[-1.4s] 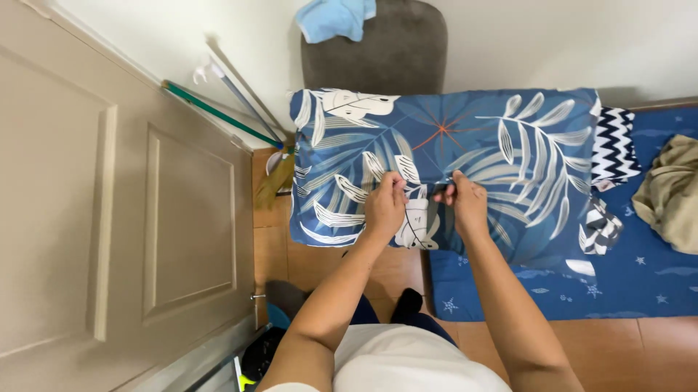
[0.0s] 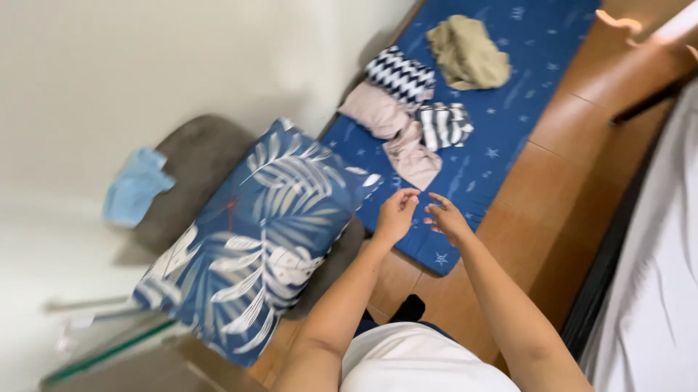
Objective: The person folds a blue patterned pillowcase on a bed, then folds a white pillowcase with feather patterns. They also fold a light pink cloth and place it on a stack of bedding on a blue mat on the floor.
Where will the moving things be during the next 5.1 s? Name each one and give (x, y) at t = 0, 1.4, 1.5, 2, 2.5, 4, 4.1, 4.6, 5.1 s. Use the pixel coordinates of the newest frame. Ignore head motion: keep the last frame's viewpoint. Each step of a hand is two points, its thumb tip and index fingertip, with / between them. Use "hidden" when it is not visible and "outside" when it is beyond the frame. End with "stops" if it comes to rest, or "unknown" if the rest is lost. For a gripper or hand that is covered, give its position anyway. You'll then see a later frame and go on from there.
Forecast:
large white feather-print pillow: hidden outside outside outside outside outside outside (694, 257) (585, 211)
left hand: (416, 198)/(418, 194) outside outside outside outside outside outside (692, 257)/outside (583, 198)/(584, 206)
right hand: (428, 205)/(428, 194) outside outside outside outside outside outside outside (625, 232)/(643, 224)

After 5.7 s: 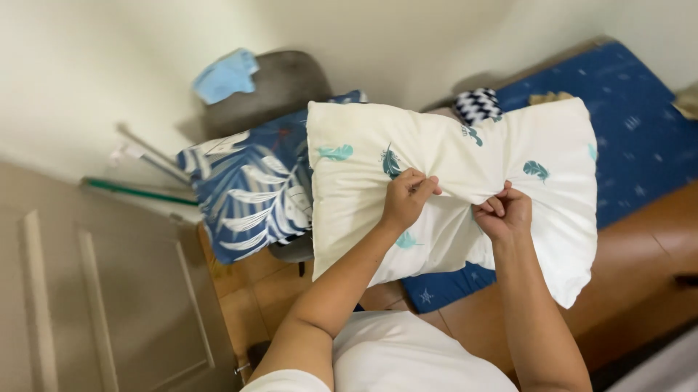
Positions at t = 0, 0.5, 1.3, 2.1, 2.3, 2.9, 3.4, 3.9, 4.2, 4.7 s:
large white feather-print pillow: (453, 191) (318, 158) (300, 147) (284, 143) (284, 143) (284, 143) (284, 143) hidden hidden hidden
left hand: (435, 180)/(438, 192) (300, 145)/(308, 155) (266, 145)/(265, 149) (384, 175)/(388, 168) (430, 203)/(437, 195) (534, 252)/(544, 248) (626, 322)/(634, 328) outside outside outside
right hand: (499, 193)/(511, 186) (367, 135)/(373, 128) (318, 134)/(315, 129) (406, 180)/(405, 170) (449, 203)/(449, 193) (545, 271)/(550, 263) (593, 345)/(602, 341) outside outside outside

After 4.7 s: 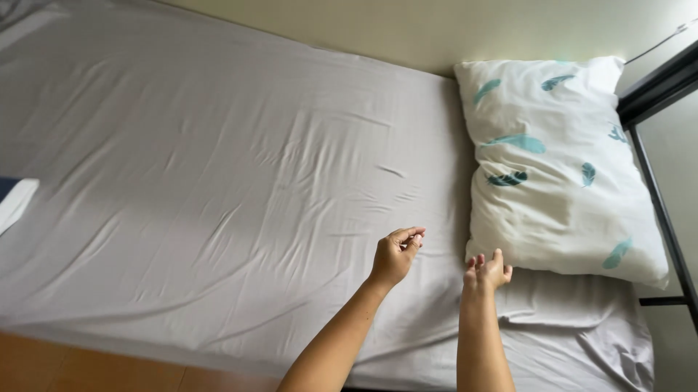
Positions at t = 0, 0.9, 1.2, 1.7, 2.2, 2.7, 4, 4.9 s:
white feather-print pillow with logo: (558, 169) (500, 170) (447, 188) (387, 241) (389, 245) (377, 240) outside outside
left hand: (419, 237)/(425, 231) (369, 201)/(367, 199) (305, 202)/(304, 196) (327, 240)/(328, 243) (355, 243)/(344, 213) (341, 285)/(330, 269) outside outside
right hand: (499, 250)/(507, 261) (468, 230)/(470, 224) (470, 255)/(474, 259) (314, 321)/(323, 337) (409, 232)/(396, 244) (394, 239)/(392, 245) outside outside

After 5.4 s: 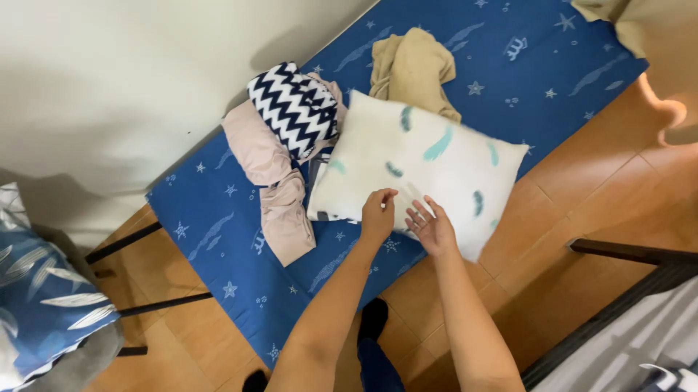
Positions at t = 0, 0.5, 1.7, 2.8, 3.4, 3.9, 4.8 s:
light pink cloth: (287, 220) (287, 220) (287, 220) (287, 220) (288, 202) (235, 315) outside
left hand: (391, 197)/(393, 192) (347, 239)/(351, 232) (332, 279)/(332, 276) (319, 220)/(321, 216) (311, 225)/(308, 214) (279, 263)/(289, 261) outside
right hand: (434, 202)/(428, 197) (357, 246)/(349, 237) (351, 279)/(347, 265) (337, 226)/(340, 219) (322, 219)/(321, 214) (294, 269)/(309, 254) outside

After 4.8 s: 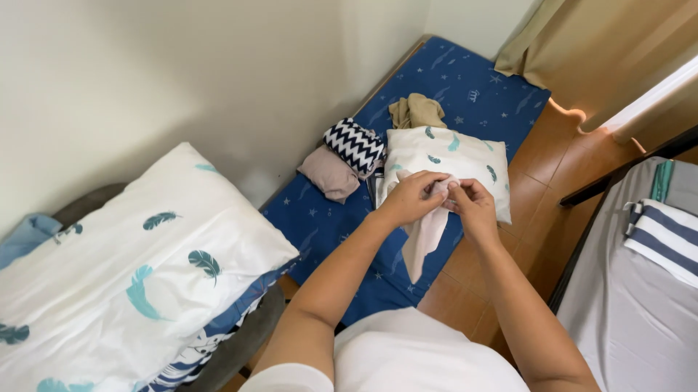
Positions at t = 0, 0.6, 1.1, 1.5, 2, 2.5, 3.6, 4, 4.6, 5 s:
light pink cloth: (428, 226) (436, 210) (471, 218) (464, 227) (429, 230) (419, 206) (419, 230) (402, 226) (405, 207) (402, 234)
left hand: (443, 191)/(448, 176) (439, 194)/(436, 189) (398, 174)/(405, 176) (424, 196)/(433, 187) (422, 178)/(425, 172) (380, 161)/(384, 161) (415, 184)/(415, 181) (408, 177)/(409, 176) (382, 200)/(379, 197) (407, 182)/(411, 179)
right hand: (452, 186)/(451, 187) (498, 167)/(498, 170) (567, 173)/(566, 174) (483, 179)/(480, 178) (455, 212)/(459, 199) (462, 210)/(467, 210) (452, 177)/(438, 179) (405, 213)/(401, 212) (465, 153)/(453, 149) (400, 218)/(413, 201)

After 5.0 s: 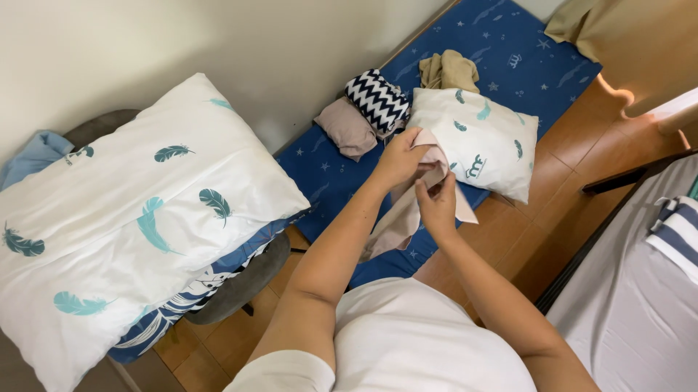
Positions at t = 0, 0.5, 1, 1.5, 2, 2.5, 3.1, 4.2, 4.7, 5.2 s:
light pink cloth: (414, 198) (416, 176) (396, 199) (385, 186) (392, 185) (366, 210) (373, 228) (241, 341) outside (43, 371)
left hand: (430, 143)/(435, 140) (434, 173)/(422, 157) (406, 147)/(403, 148) (414, 156)/(421, 142) (380, 178)/(389, 152) (378, 152)/(385, 149) (352, 177)/(354, 172) (208, 323)/(216, 308) outside outside
right hand: (415, 181)/(433, 165) (452, 144)/(442, 150) (412, 171)/(424, 170) (450, 142)/(438, 143) (445, 136)/(430, 139) (416, 153)/(412, 161) (402, 166)/(405, 168) (221, 260)/(219, 256) (70, 364)/(90, 355) (23, 281)/(35, 277)

